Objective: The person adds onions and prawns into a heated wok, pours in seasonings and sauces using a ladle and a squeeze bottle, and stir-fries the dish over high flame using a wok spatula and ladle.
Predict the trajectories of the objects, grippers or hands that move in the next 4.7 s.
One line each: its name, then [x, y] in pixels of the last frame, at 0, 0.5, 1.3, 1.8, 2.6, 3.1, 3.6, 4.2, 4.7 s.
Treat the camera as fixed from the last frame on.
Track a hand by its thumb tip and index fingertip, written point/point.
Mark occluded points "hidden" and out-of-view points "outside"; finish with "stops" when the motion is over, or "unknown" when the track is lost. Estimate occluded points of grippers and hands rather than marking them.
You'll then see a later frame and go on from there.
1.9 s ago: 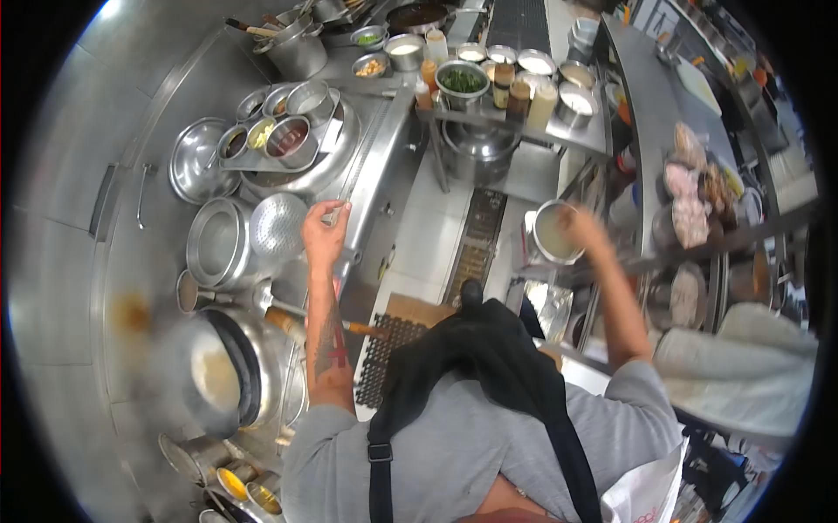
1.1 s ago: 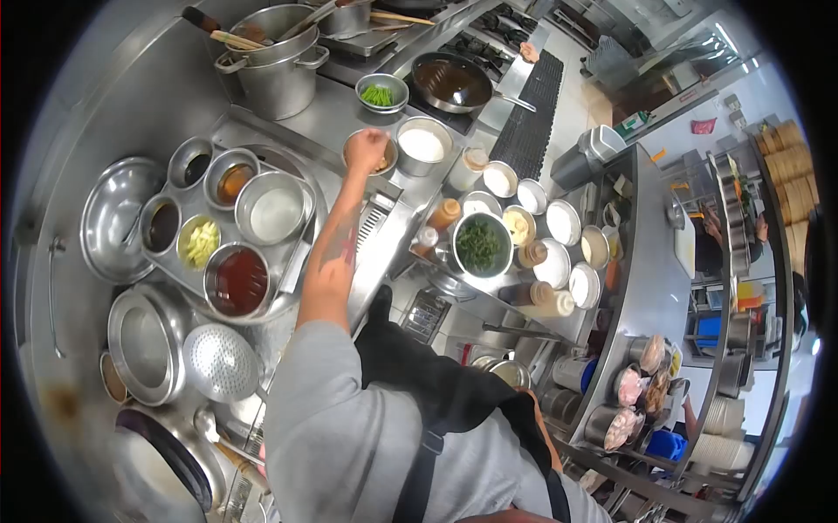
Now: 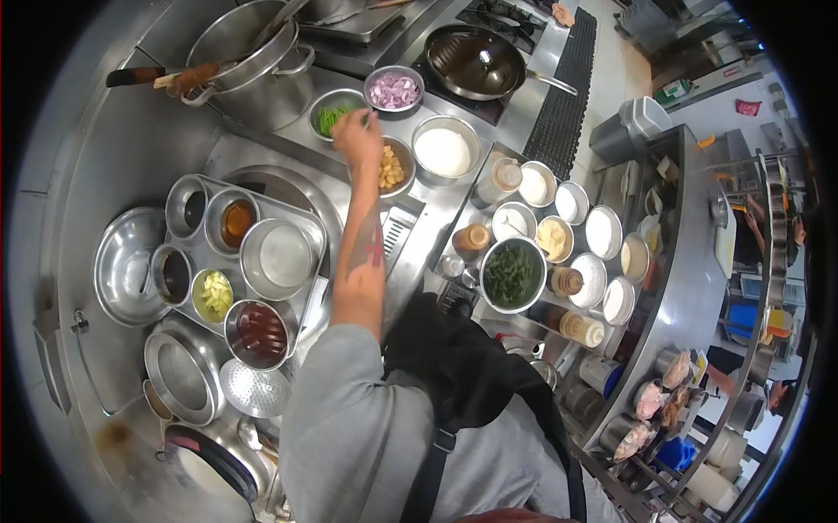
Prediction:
left hand: [373, 116]/[362, 111] [393, 112]/[390, 108] [397, 110]/[393, 105] [433, 247]/[421, 257] [411, 473]/[405, 470] [386, 520]/[386, 517] [369, 508]/[365, 503] [397, 483]/[398, 484] [376, 461]/[374, 461]
right hand: [528, 379]/[530, 379] [523, 392]/[524, 393] [533, 397]/[532, 398] [526, 360]/[526, 358] [460, 370]/[466, 364] [403, 455]/[401, 444] [430, 411]/[437, 401] [421, 345]/[428, 339] [415, 347]/[423, 344]

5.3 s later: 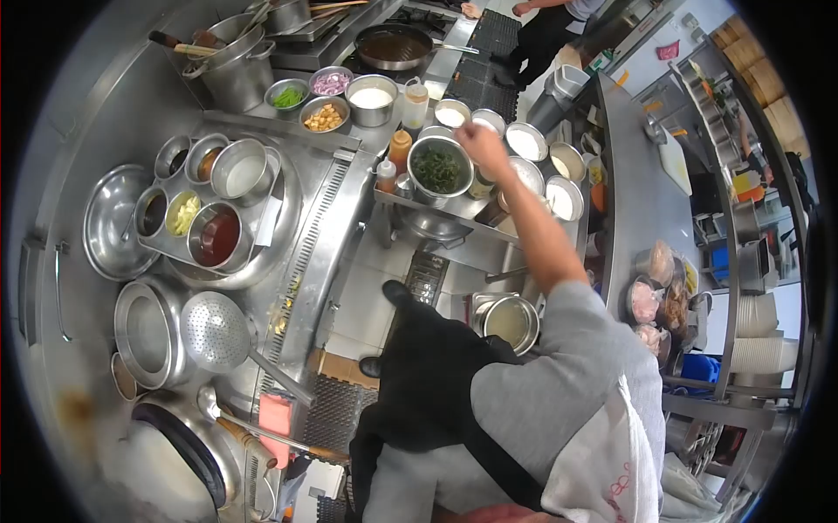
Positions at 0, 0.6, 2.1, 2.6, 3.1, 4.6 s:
small metal spoon: hidden hidden [345, 174] [196, 490] [196, 481] [194, 478]
left hand: [339, 399]/[336, 401] [384, 410]/[379, 409] [377, 236]/[372, 226] [227, 507]/[227, 504] [189, 493]/[193, 492] [233, 501]/[236, 494]
right hand: [458, 134]/[462, 134] [466, 149]/[472, 146] [394, 160]/[392, 172] [326, 401]/[321, 398] [332, 406]/[331, 399] [372, 367]/[365, 366]

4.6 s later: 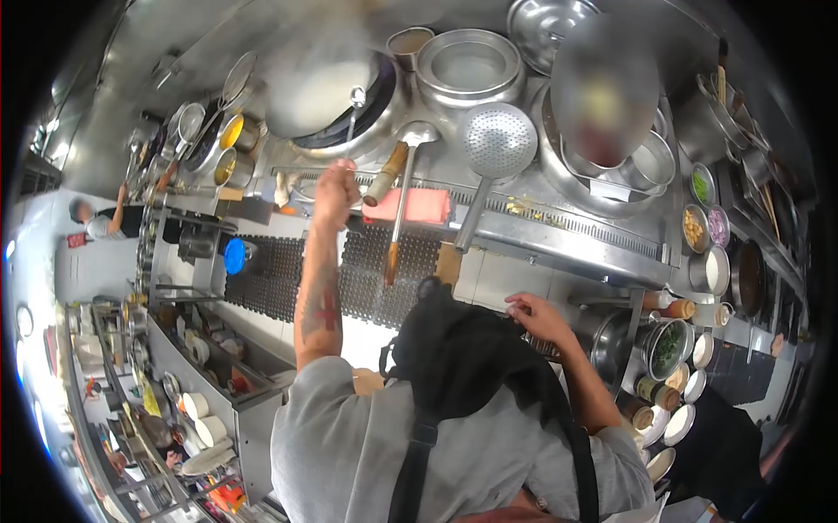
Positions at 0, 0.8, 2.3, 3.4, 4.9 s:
steel bowl of leafy herbs: [668, 348] [668, 348] [668, 348] [668, 348] [692, 429]
small metal spoon: [354, 118] [292, 250] [304, 240] [479, 308] [619, 326]
blue-gray towel: hidden [319, 212] [308, 215] [299, 247] hidden
left hand: [343, 162]/[353, 166] [312, 250]/[317, 247] [306, 249]/[304, 250] [448, 297]/[434, 303] [590, 311]/[571, 314]
right hand: [512, 312]/[509, 303] [342, 229]/[352, 225] [316, 218]/[317, 224] [510, 316]/[505, 307] [667, 445]/[662, 439]

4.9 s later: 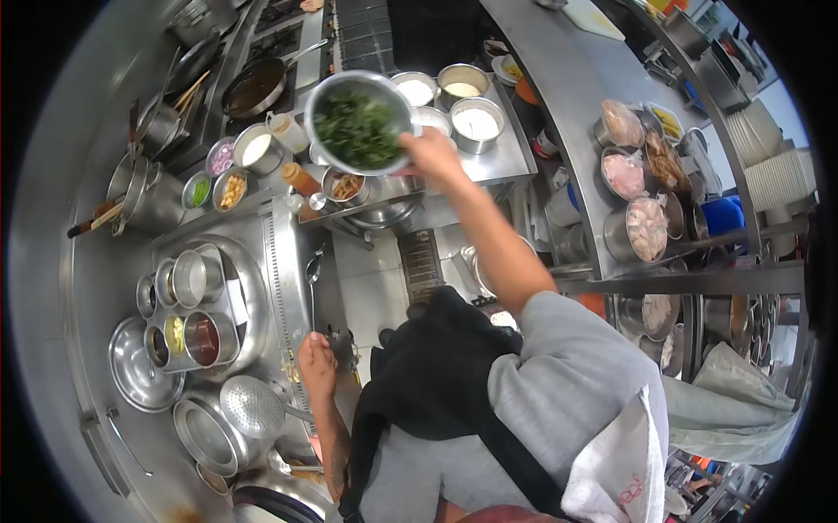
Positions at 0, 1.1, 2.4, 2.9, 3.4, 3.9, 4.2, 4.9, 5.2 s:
steel bowl of leafy herbs: [360, 123] [518, 148] [514, 149] [521, 148] [499, 153] [513, 121] [483, 99] [509, 135] [507, 136]
small metal spoon: [313, 288] [346, 288] hidden hidden hidden hidden hidden hidden hidden
left hand: [312, 333]/[325, 347] [337, 328]/[350, 343] [345, 346]/[358, 343] [369, 311]/[381, 314] [376, 316]/[384, 318] [373, 326]/[381, 327] [369, 325]/[378, 326] [384, 323]/[390, 327] [397, 323]/[400, 325]
right hand: [401, 136]/[404, 140] [537, 153]/[539, 167] [335, 212]/[336, 225] [541, 168]/[528, 177] [521, 166]/[522, 169] [530, 142]/[525, 143] [499, 118]/[499, 118] [533, 151]/[533, 163] [472, 297]/[468, 292]

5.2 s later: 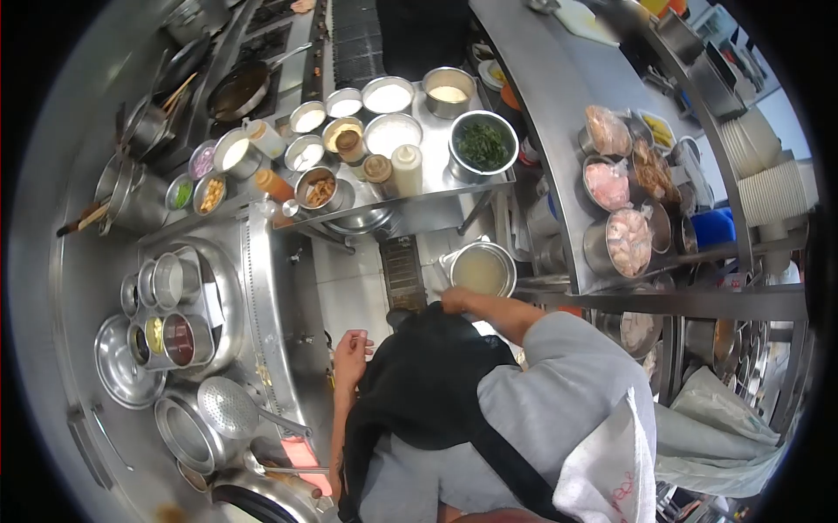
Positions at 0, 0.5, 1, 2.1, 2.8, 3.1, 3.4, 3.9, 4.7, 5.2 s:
steel bowl of leafy herbs: [483, 143] [483, 143] [483, 143] [479, 134] [467, 85] [452, 81] stops
long steel ladle with wooden handle: [288, 469] [288, 469] [288, 469] [288, 469] [288, 469] [288, 469] [288, 469] [288, 469] [288, 469] outside
blue-gray towel: hidden outside outside [356, 508] stops
left hand: [362, 333]/[366, 335] [368, 476]/[363, 468] outside [388, 450]/[391, 452] [359, 428]/[362, 430] [364, 419]/[367, 420] [381, 417]/[389, 422] outside outside outside
right hand: [445, 307]/[442, 302] [367, 376]/[370, 370] outside [494, 152]/[494, 157] [490, 79]/[501, 84] [478, 111]/[481, 121] [399, 383]/[370, 382] [357, 472]/[351, 464] [346, 503]/[326, 500] outside

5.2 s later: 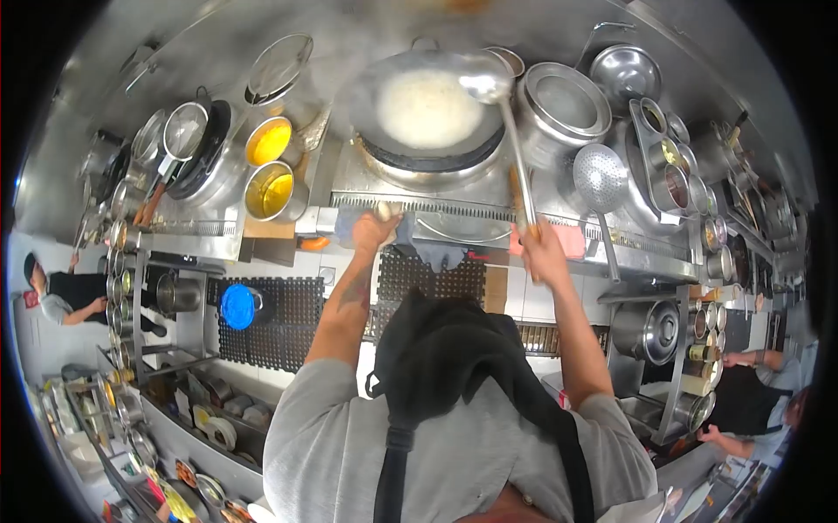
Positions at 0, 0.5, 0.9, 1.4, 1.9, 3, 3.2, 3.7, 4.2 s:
long steel ladle with wooden handle: [513, 146] [458, 125] [535, 225] [549, 251] [549, 251] [549, 251] [549, 251] [562, 255] [548, 249]
beige cloth: [384, 216] [380, 234] [378, 256] [477, 231] [468, 214] [436, 220] [410, 230] [415, 170] [425, 163]
left hand: [397, 214]/[375, 216] [377, 235]/[394, 229] [384, 248]/[396, 245] [462, 200]/[481, 206] [418, 183]/[423, 180] [410, 198]/[422, 195] [399, 208]/[431, 212] [402, 150]/[424, 159] [424, 145]/[426, 148]
right hand: [521, 228]/[524, 225] [497, 187]/[501, 167] [541, 294]/[556, 275] [486, 247]/[496, 234] [528, 229]/[532, 222] [451, 228]/[446, 208] [409, 225]/[421, 229] [524, 301]/[538, 298] [530, 299]/[536, 300]

